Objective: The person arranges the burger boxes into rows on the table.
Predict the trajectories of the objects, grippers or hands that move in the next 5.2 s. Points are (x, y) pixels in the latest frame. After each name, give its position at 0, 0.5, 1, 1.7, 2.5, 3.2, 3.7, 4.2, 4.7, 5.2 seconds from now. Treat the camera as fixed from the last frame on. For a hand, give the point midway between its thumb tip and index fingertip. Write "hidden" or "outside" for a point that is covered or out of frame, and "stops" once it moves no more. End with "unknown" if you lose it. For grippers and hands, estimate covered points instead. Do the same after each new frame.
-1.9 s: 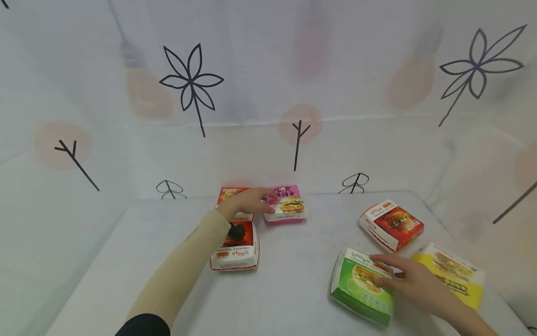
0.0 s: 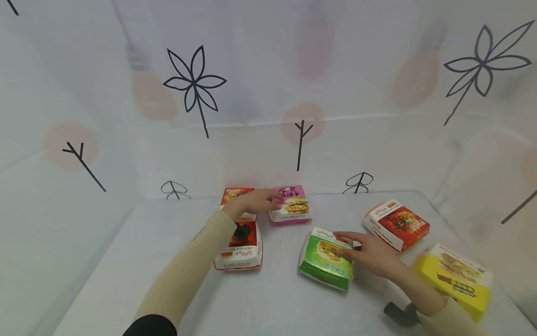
green burger box: (326, 258) (311, 251) (303, 248) (301, 249) (301, 249) (299, 252) (303, 254) (303, 253) (302, 255) (301, 258)
left hand: (291, 205) (292, 204) (291, 202) (287, 222) (293, 246) (287, 235) (294, 248) (298, 254) (293, 252) (290, 247)
right hand: (342, 245) (326, 238) (316, 235) (315, 235) (317, 236) (327, 244) (324, 246) (324, 247) (332, 250) (332, 254)

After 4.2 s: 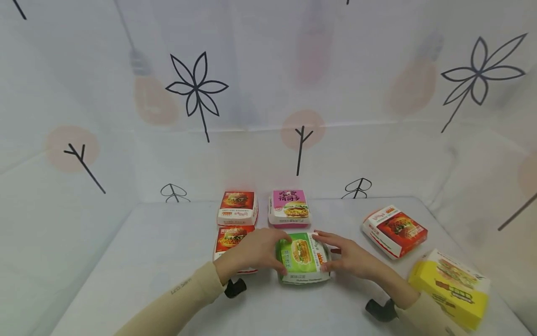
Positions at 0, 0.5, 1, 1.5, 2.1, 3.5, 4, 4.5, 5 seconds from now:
red and white burger box: (395, 231) (395, 231) (395, 231) (395, 231) (395, 231) (395, 231) (395, 231) (393, 231) (372, 222)
left hand: (297, 259) (293, 257) (290, 251) (294, 251) (300, 250) stops
right hand: (324, 252) (331, 255) (331, 258) (326, 259) (321, 257) (385, 214) (406, 213) (409, 221) (387, 213)

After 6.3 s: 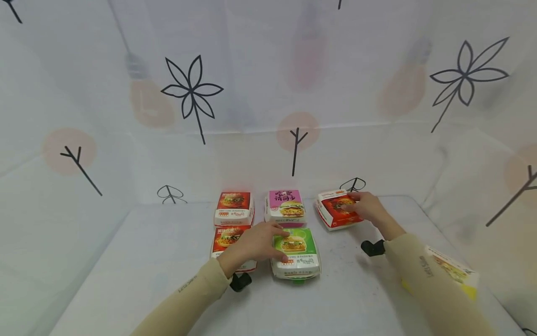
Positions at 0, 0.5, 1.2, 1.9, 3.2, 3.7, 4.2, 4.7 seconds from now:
left hand: (297, 249) (303, 233) (332, 210) (335, 212) (339, 208) (336, 211) (339, 216) (340, 213)
right hand: (355, 201) (354, 201) (353, 204) (357, 203) (355, 206) (354, 211) stops

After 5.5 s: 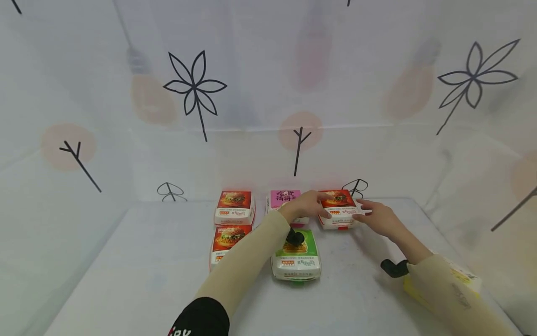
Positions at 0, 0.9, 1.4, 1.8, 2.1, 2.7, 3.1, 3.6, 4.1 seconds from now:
yellow and white burger box: (442, 285) (442, 285) (433, 284) (406, 272) (382, 260) (361, 254) stops
right hand: (363, 210) (442, 244) (439, 258) (416, 249) (395, 242) (377, 237) (375, 236) (375, 237) (382, 243)

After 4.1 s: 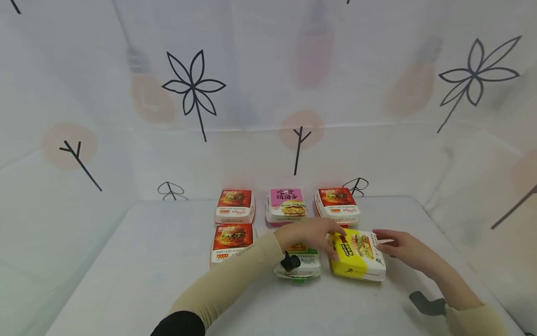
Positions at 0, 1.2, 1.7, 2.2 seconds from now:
right hand: (383, 241) (394, 250) stops

